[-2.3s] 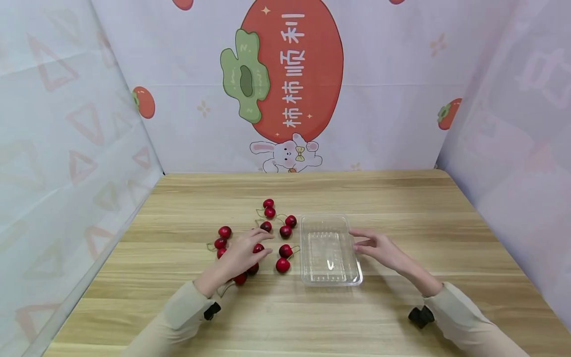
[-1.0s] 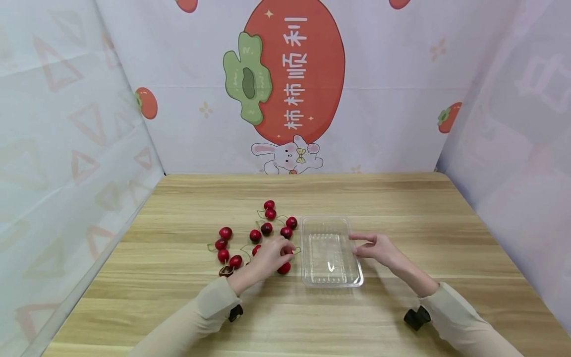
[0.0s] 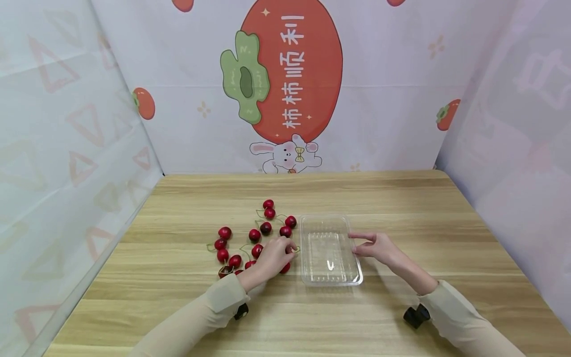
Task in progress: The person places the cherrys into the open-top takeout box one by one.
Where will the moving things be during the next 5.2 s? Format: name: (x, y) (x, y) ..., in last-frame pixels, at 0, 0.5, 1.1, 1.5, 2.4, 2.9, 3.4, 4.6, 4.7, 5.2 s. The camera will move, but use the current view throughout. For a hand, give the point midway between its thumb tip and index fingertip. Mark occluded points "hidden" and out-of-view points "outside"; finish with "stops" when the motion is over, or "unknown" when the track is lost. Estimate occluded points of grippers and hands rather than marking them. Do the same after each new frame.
pair of red cherries: (285, 262) (285, 261) (289, 255) (289, 248) (295, 234) (305, 233) (311, 235) stops
left hand: (297, 254) (295, 254) (293, 249) (291, 242) (293, 226) (304, 225) (309, 228) stops

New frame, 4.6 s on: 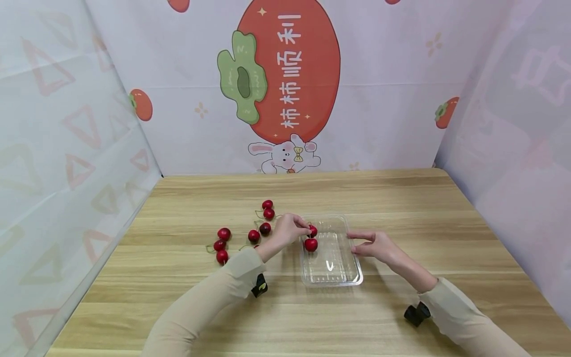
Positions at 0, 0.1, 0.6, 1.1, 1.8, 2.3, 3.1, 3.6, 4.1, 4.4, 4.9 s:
left hand: (310, 232) (310, 232) (310, 232) (304, 227) (289, 215) (285, 212) (283, 214) stops

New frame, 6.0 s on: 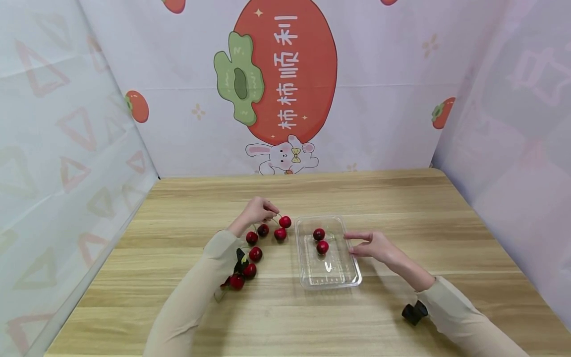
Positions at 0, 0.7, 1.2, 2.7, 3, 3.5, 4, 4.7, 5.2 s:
pair of red cherries: (283, 228) (282, 225) (286, 223) (305, 232) (306, 235) stops
left hand: (276, 215) (273, 212) (276, 211) (296, 221) (298, 223) (300, 225) (302, 226) (300, 223) (295, 220)

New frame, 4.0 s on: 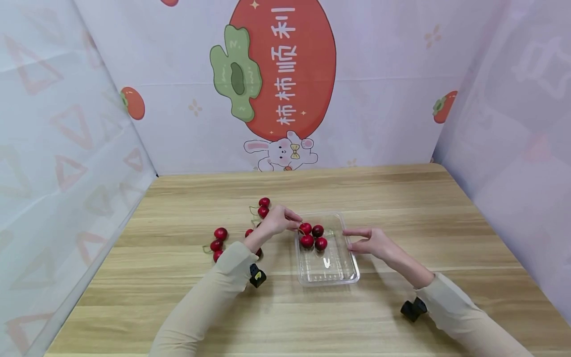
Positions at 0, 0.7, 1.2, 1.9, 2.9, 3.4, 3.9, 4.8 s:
left hand: (301, 224) (300, 221) (294, 218) (270, 207) (250, 205) (251, 206) stops

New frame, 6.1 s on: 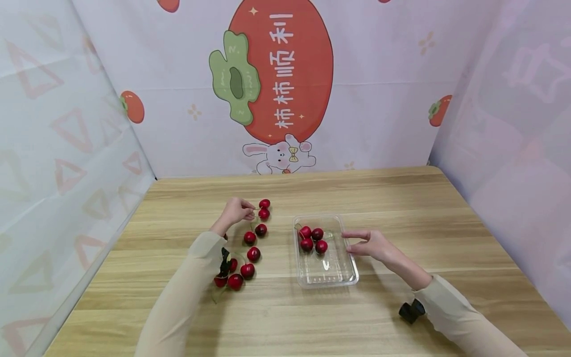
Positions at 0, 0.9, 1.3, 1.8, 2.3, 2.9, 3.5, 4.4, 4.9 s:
pair of red cherries: (264, 209) (271, 208) (274, 208) (282, 208) (294, 210) (309, 216) (317, 221) (326, 229) (328, 231)
left hand: (252, 210) (259, 210) (262, 210) (270, 209) (281, 211) (296, 215) (307, 220) (317, 227) (319, 228)

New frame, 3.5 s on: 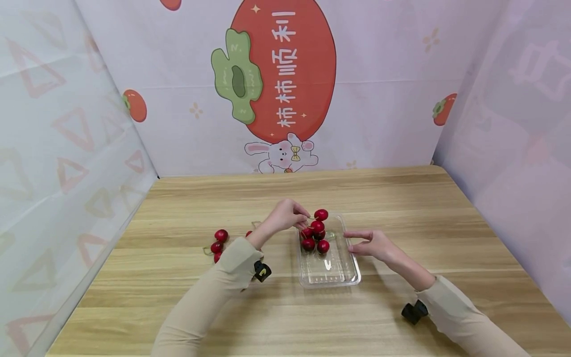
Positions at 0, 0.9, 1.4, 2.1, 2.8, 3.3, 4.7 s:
pair of red cherries: (319, 221) (328, 229) (330, 231) (329, 234) (330, 236) stops
left hand: (308, 220) (319, 226) (321, 228) (324, 231) (325, 234) (324, 231) (285, 215)

